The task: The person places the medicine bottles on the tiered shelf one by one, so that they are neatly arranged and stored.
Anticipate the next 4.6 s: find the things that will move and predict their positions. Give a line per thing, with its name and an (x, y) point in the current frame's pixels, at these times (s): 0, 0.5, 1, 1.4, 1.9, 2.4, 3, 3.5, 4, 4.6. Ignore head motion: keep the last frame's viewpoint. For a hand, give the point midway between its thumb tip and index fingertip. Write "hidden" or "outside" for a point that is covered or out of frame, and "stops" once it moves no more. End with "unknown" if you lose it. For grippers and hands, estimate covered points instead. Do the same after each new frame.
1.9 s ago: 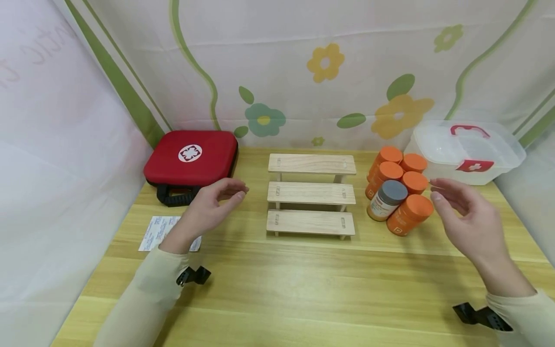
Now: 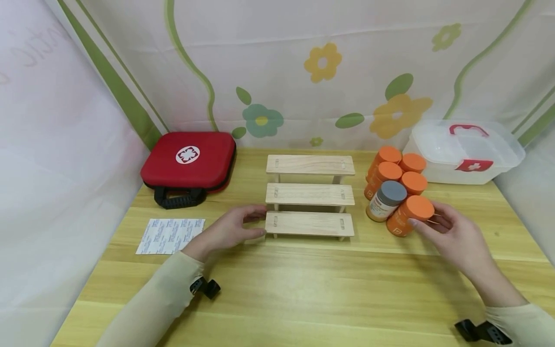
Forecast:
orange medicine bottle: (409, 215) (411, 216) (421, 213) (431, 207) (440, 196) (415, 183) (395, 172) (385, 167) (375, 163) (360, 158)
right hand: (420, 213) (423, 214) (435, 212) (444, 206) (452, 190) (429, 176) (406, 165) (396, 161) (386, 158) (369, 151)

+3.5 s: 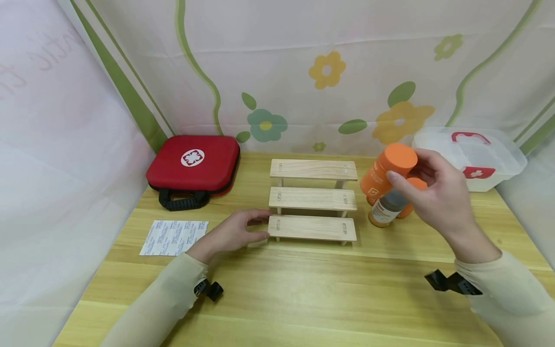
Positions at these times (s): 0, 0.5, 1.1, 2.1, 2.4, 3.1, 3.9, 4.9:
orange medicine bottle: (388, 171) (378, 167) (364, 162) (335, 152) (326, 150) (308, 148) (291, 147) (285, 149)
right hand: (399, 166) (389, 162) (371, 156) (339, 144) (331, 142) (311, 139) (294, 138) (284, 148)

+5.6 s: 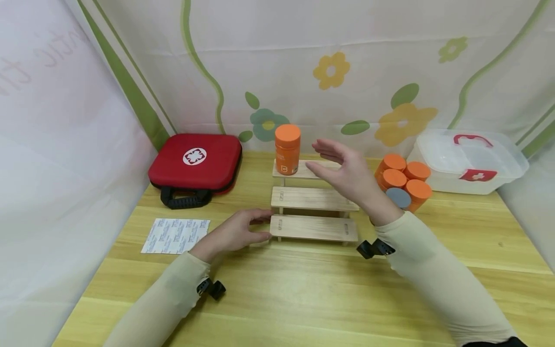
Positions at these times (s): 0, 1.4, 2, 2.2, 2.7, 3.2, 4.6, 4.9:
right hand: (311, 152) (397, 185) (412, 200) (416, 204) (413, 210) (409, 207) (401, 203) (403, 203)

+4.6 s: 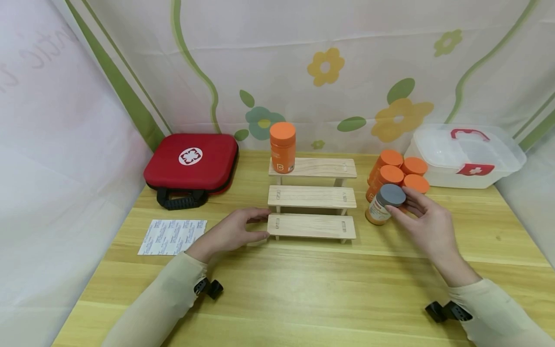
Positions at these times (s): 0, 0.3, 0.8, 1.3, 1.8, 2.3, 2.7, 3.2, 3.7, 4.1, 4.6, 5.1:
gray-capped medicine bottle with white label: (385, 204) (386, 204) (392, 199) (398, 188) (393, 173) (380, 159) (368, 151) (356, 148) (349, 147) stops
right hand: (398, 199) (400, 199) (407, 195) (413, 184) (410, 167) (395, 152) (380, 144) (367, 137) (361, 136) (356, 134) (358, 138) (374, 147)

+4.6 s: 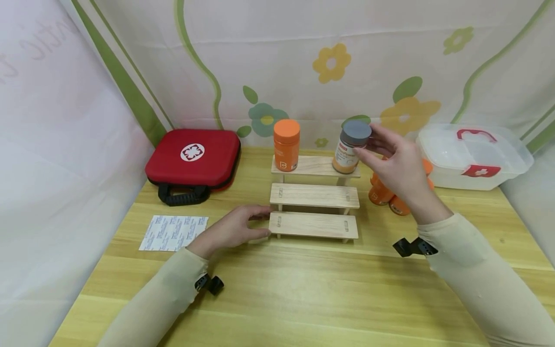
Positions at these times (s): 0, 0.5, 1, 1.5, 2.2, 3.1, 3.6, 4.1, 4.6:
orange medicine bottle: (401, 204) (401, 204) (401, 204) (401, 204) (401, 204) (417, 198) (414, 198) (415, 197) (421, 199)
right hand: (363, 137) (379, 146) (396, 157) (418, 172) (435, 184) (428, 185) (426, 186) (427, 187) (435, 187)

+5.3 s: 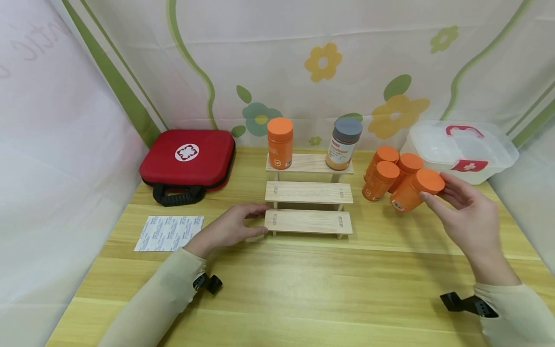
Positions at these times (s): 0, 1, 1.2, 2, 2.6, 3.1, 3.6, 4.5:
orange medicine bottle: (416, 191) (409, 184) (399, 182) (370, 179) (346, 178) (329, 177) (309, 176) (288, 176)
right hand: (436, 185) (430, 182) (419, 180) (389, 175) (364, 174) (345, 172) (322, 171) (295, 169)

